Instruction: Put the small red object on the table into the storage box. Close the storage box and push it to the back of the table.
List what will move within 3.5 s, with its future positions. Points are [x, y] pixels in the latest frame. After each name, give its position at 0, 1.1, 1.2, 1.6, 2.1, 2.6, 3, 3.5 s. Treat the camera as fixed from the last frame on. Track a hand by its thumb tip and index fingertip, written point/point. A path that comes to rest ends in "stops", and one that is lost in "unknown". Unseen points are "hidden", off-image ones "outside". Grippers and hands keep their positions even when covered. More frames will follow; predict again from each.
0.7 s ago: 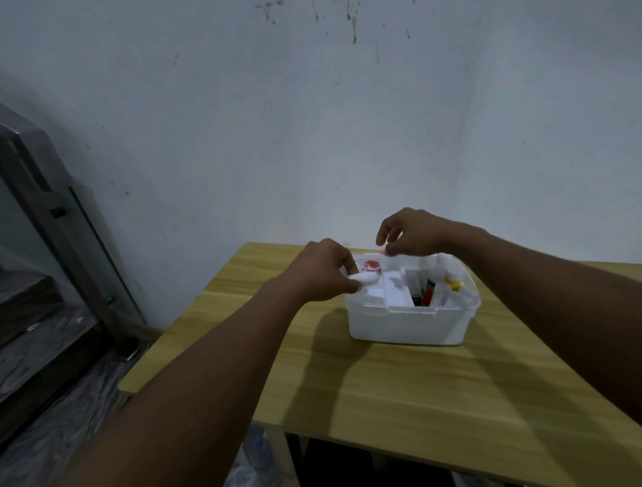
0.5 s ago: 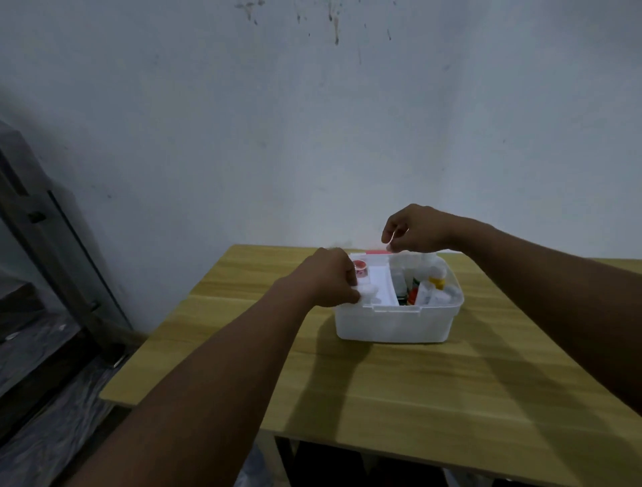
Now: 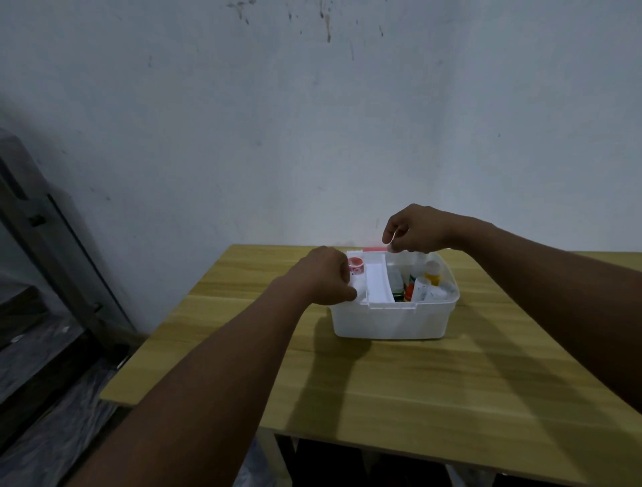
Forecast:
white plastic first-aid storage box: [392, 301] [392, 301] [392, 301] [392, 301] [392, 301] [415, 273] [460, 225] [452, 253]
clear box lid with red handle and latch: [382, 253] [378, 219] [380, 211] [391, 272] [388, 274] [419, 244] [466, 197] [457, 223]
cotton swab: [391, 240] [440, 235] hidden hidden hidden hidden hidden hidden
left hand: [353, 292]/[345, 284] [331, 206]/[333, 231] [321, 197]/[332, 225] [334, 236]/[326, 267] [362, 267]/[329, 262] [395, 244]/[381, 249] [450, 199]/[421, 199] [442, 211]/[404, 220]
right hand: [390, 247]/[386, 244] [426, 217]/[421, 217] [439, 203]/[428, 205] [445, 248]/[438, 252] [399, 319]/[411, 252] [463, 240]/[475, 233] [508, 193]/[522, 188] [492, 212]/[505, 216]

